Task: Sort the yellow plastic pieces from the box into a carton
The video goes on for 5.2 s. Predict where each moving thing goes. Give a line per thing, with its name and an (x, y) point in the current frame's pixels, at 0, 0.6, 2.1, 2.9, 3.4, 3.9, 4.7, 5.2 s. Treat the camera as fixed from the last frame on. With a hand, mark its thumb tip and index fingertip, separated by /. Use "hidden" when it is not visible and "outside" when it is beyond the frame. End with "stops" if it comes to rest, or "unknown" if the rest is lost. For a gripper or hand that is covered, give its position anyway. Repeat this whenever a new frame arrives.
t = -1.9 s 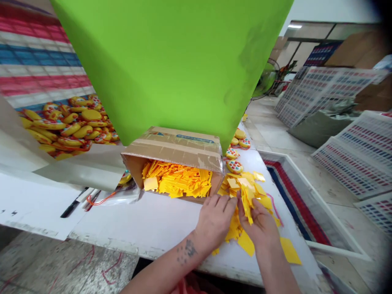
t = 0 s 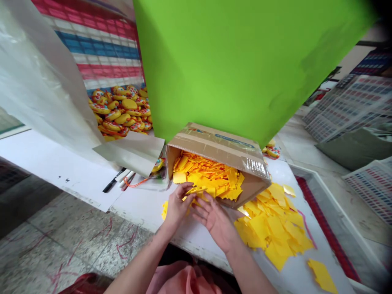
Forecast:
bunch of yellow plastic pieces: hidden (218, 229) (213, 230) (213, 236) (216, 237) (224, 228) (208, 223) (240, 234)
left hand: (194, 194)/(192, 185) (191, 215)/(193, 209) (177, 213)/(172, 195) (206, 238)/(200, 207) (186, 222)/(180, 206) (196, 223)/(189, 204) (205, 221)/(195, 207) (240, 237)/(231, 214)
right hand: (214, 199)/(205, 192) (220, 217)/(214, 212) (219, 223)/(213, 212) (216, 232)/(211, 218) (219, 234)/(214, 219) (223, 226)/(223, 211) (207, 230)/(205, 213) (244, 245)/(238, 228)

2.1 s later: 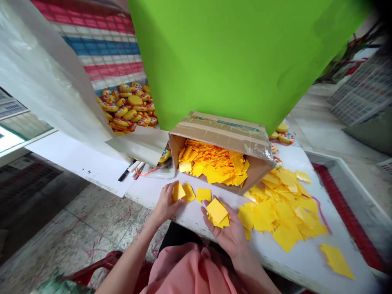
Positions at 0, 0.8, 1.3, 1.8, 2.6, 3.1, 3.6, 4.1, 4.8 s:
bunch of yellow plastic pieces: (217, 213) (218, 218) (221, 219) (228, 212) (213, 206) (243, 215) (292, 178) hidden hidden
left hand: (184, 198)/(178, 182) (209, 219)/(204, 192) (193, 207)/(187, 192) (201, 207)/(194, 190) (210, 205)/(201, 192) (244, 219)/(235, 198) (285, 185)/(278, 168) (268, 204)/(276, 190) (218, 174)/(221, 172)
right hand: (223, 206)/(217, 197) (220, 214)/(216, 203) (223, 216)/(219, 203) (227, 209)/(228, 197) (211, 211)/(209, 197) (247, 225)/(242, 211) (294, 178)/(294, 169) (272, 191)/(269, 172) (249, 206)/(243, 196)

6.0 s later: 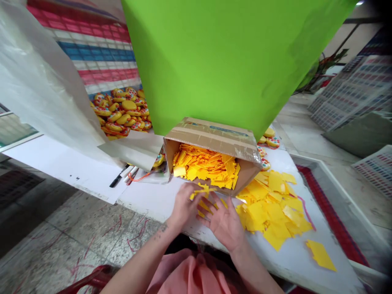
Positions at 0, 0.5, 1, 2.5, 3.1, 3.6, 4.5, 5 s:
bunch of yellow plastic pieces: (205, 198) (247, 216) (244, 217) (191, 215) (192, 229) (197, 218) (284, 187) hidden
left hand: (204, 193)/(203, 191) (202, 204)/(206, 202) (205, 207)/(207, 200) (192, 216)/(191, 200) (186, 244)/(193, 216) (178, 231)/(183, 214) (210, 187)/(209, 179) (173, 168)/(167, 158)
right hand: (227, 196)/(212, 193) (252, 212)/(250, 198) (245, 212)/(244, 198) (200, 218)/(195, 205) (197, 238)/(193, 218) (198, 216)/(195, 213) (276, 188)/(280, 184) (263, 183)/(262, 176)

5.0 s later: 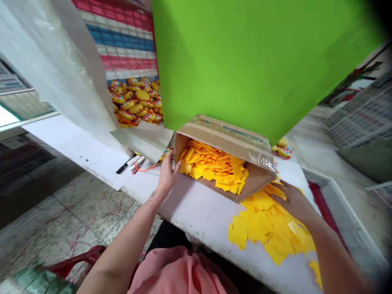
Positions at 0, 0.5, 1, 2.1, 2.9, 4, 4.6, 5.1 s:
brown cardboard box: (222, 158) (222, 159) (207, 156) (203, 155) stops
small group of yellow plastic pieces: hidden hidden hidden hidden (199, 209) (216, 226) (212, 229) (212, 234)
left hand: (180, 164)/(175, 153) (174, 163)/(175, 157) (163, 165)/(163, 157) (196, 188)/(188, 167) (184, 199)/(181, 176) (208, 240)/(209, 223) (202, 244)/(206, 231) (198, 244)/(202, 233)
right hand: (271, 193)/(270, 185) (248, 197)/(245, 189) (236, 187)/(237, 185) (195, 177)/(192, 167) (199, 207)/(194, 198) (230, 231)/(227, 218) (213, 248)/(211, 228) (209, 248)/(209, 236)

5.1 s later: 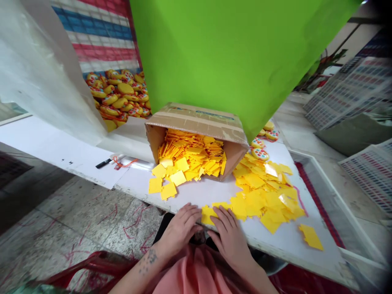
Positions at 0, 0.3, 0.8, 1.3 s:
small group of yellow plastic pieces: (213, 213) (218, 204) stops
left hand: (199, 227)/(203, 216) (178, 210)/(181, 204) (177, 194)/(165, 177) (165, 191)/(169, 178)
right hand: (210, 229)/(210, 219) (212, 224)/(212, 216) (214, 218)/(214, 206) (214, 217)/(213, 206)

